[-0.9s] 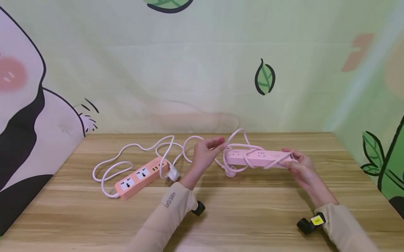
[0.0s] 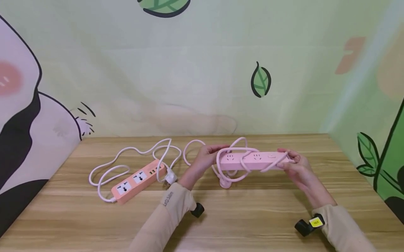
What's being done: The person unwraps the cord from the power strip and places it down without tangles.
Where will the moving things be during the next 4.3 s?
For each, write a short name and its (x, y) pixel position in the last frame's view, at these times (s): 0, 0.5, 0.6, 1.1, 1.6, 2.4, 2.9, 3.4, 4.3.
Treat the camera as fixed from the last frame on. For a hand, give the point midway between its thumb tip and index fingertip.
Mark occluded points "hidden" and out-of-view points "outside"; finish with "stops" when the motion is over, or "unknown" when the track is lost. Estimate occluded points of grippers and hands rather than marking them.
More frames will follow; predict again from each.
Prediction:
pink power strip with cord: (254, 161) (256, 155) (256, 153) (254, 148) (255, 145) (254, 148) (254, 152) (254, 154) (252, 160)
left hand: (223, 146) (217, 148) (217, 149) (215, 155) (215, 157) (216, 157) (215, 153) (212, 145) (203, 128)
right hand: (270, 155) (272, 150) (273, 148) (270, 144) (271, 142) (268, 144) (266, 147) (267, 150) (268, 155)

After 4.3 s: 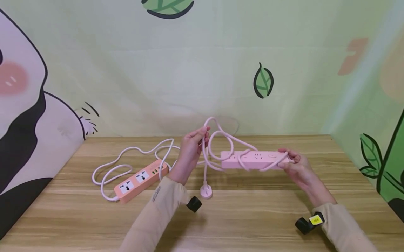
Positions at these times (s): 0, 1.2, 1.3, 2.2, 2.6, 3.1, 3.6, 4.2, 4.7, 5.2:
pink power strip with cord: (254, 160) (257, 152) (257, 153) (250, 155) (249, 154) (249, 152) (245, 151) (247, 144) (250, 145) (252, 147)
left hand: (205, 128) (202, 140) (205, 141) (220, 151) (219, 148) (220, 153) (236, 153) (237, 166) (229, 161) (220, 150)
right hand: (270, 156) (273, 150) (272, 150) (263, 153) (263, 154) (263, 152) (260, 150) (262, 146) (262, 147) (265, 150)

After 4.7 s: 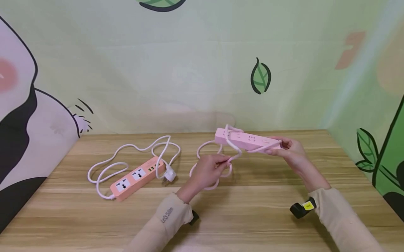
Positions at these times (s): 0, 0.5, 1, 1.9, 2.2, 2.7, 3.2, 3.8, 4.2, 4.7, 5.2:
pink power strip with cord: (247, 141) (250, 144) (253, 144) (257, 139) (254, 146) (248, 158) (246, 164) (247, 163) (244, 162) stops
left hand: (226, 158) (217, 147) (212, 142) (215, 153) (215, 148) (209, 132) (210, 133) (215, 146) (216, 158) stops
right hand: (260, 143) (263, 146) (265, 147) (269, 143) (267, 149) (263, 154) (262, 159) (262, 160) (259, 160) (257, 155) (257, 157)

